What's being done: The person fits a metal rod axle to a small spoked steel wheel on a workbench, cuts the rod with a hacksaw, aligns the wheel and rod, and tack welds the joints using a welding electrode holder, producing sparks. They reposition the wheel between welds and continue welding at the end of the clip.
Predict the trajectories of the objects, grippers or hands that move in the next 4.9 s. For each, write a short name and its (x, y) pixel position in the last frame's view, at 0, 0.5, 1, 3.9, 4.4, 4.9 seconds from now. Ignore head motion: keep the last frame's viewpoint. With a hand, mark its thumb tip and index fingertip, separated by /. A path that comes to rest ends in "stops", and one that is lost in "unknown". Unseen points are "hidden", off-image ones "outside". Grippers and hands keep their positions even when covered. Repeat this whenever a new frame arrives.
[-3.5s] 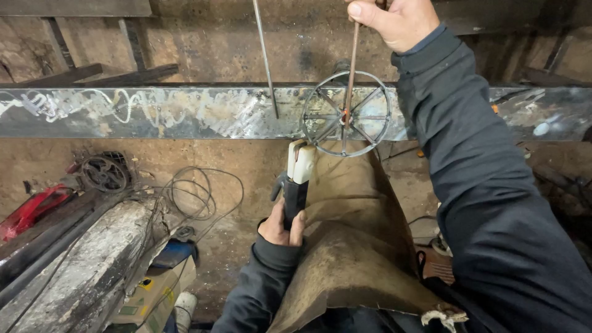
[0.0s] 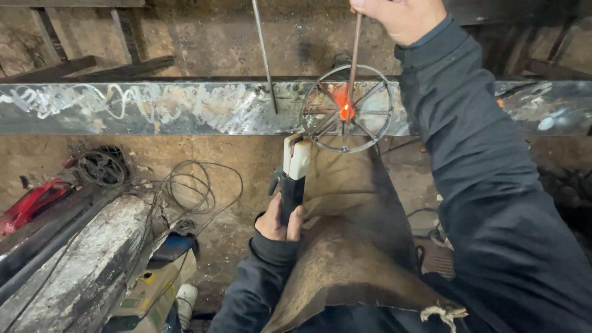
black and white welding electrode holder: (292, 181) (292, 183) (279, 182) (170, 101) stops
left hand: (300, 208)/(286, 188) (298, 210)/(284, 190) (287, 206)/(276, 190) (316, 136)/(314, 157) (316, 136)/(314, 157) (314, 136)/(316, 151)

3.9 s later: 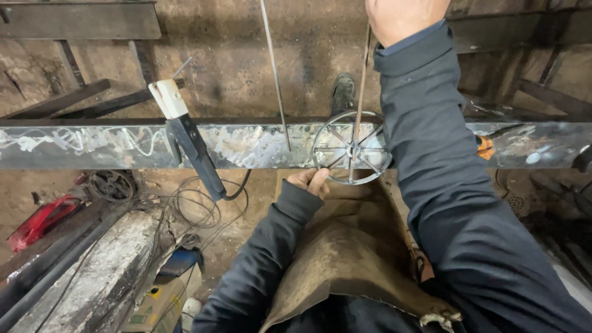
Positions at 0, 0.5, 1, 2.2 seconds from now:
spoked steel wheel with bent rod: (352, 148) (353, 149) (353, 146) (330, 144)
left hand: (327, 171)/(325, 190) (326, 171)/(324, 190) (325, 170)/(326, 183) (292, 170)/(284, 162)

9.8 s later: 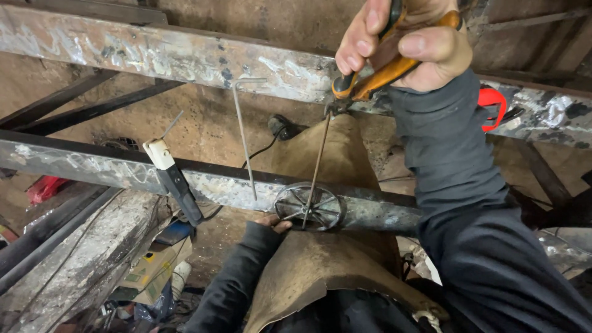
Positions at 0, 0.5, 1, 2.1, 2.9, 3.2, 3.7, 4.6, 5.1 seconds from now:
spoked steel wheel with bent rod: (309, 207) (307, 200) (327, 201) (327, 201) (331, 203) (332, 197) (333, 200) stops
orange-handled pliers: (365, 77) (361, 61) (317, 241) (347, 129) (344, 130) (346, 122) (344, 123) (343, 122) (342, 130)
left hand: (290, 223)/(284, 221) (289, 218)/(283, 217) (288, 216)/(322, 219) (338, 148)/(366, 139) (340, 147)/(357, 145) (341, 139)/(355, 141) (341, 141)/(354, 141) (345, 140)/(356, 140) (335, 143)/(353, 152)
right hand: (412, 49)/(386, 38) outside/(409, 12) (291, 308)/(289, 307) (373, 205)/(383, 207) (350, 220)/(362, 175) (349, 220)/(355, 173) stops

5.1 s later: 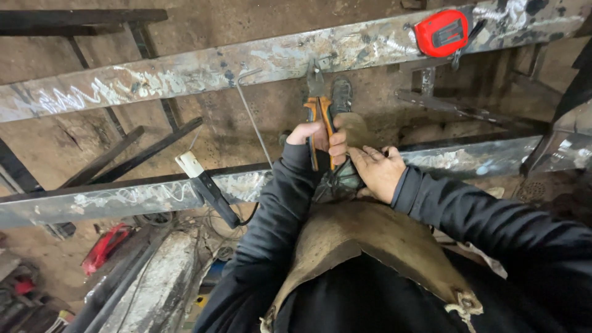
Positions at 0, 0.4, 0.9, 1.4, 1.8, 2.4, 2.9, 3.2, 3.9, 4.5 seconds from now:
spoked steel wheel with bent rod: (338, 181) (340, 188) (340, 188) (340, 188) (340, 188) (340, 188) (340, 188) (340, 188) (367, 162) (371, 161)
orange-handled pliers: (318, 108) (314, 100) (311, 102) (308, 104) (309, 106) (307, 106) (322, 117) (325, 138) (350, 147) (167, 236)
left hand: (316, 122)/(337, 125) (327, 119)/(319, 108) (308, 129)/(304, 131) (314, 134)/(308, 137) (314, 155)/(315, 160) (350, 160)/(376, 166) (372, 118)/(413, 123) (322, 126)/(359, 126) (348, 137)/(371, 129) (174, 196)/(179, 205)
right hand: (361, 196)/(353, 149) (337, 177)/(312, 138) (322, 171)/(286, 164) (330, 179)/(287, 168) (327, 177)/(290, 169) (327, 175)/(292, 169) (329, 183)/(289, 164) (365, 200)/(363, 171) (391, 148)/(400, 140) (397, 154)/(404, 143)

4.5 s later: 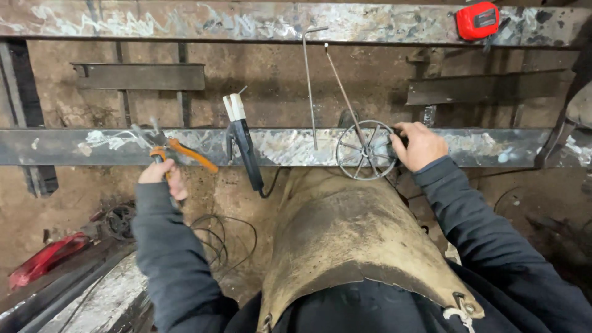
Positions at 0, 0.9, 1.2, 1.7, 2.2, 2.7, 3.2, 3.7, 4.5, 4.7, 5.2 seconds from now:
spoked steel wheel with bent rod: (366, 151) (369, 142) (362, 146) (356, 152) (343, 161) (347, 154) (353, 126) (348, 124) (355, 141) (361, 140) (361, 143)
orange-handled pliers: (168, 148) (185, 149) stops
left hand: (169, 158)/(171, 169) (245, 153)/(243, 167) (336, 164)/(336, 164) (332, 163)/(334, 165) (340, 178)/(321, 174) (359, 174)/(341, 179) (357, 160)/(337, 162) (338, 146)/(324, 155) (325, 143)/(317, 141) stops
right hand: (392, 137)/(398, 130) (387, 162)/(380, 174) (373, 174)/(368, 185) (375, 182)/(377, 185) (353, 200)/(369, 196) (348, 199)/(352, 192) (350, 170)/(352, 169) (356, 164)/(373, 156) (411, 149)/(421, 133) (430, 155)/(432, 137) (412, 171)/(424, 138)

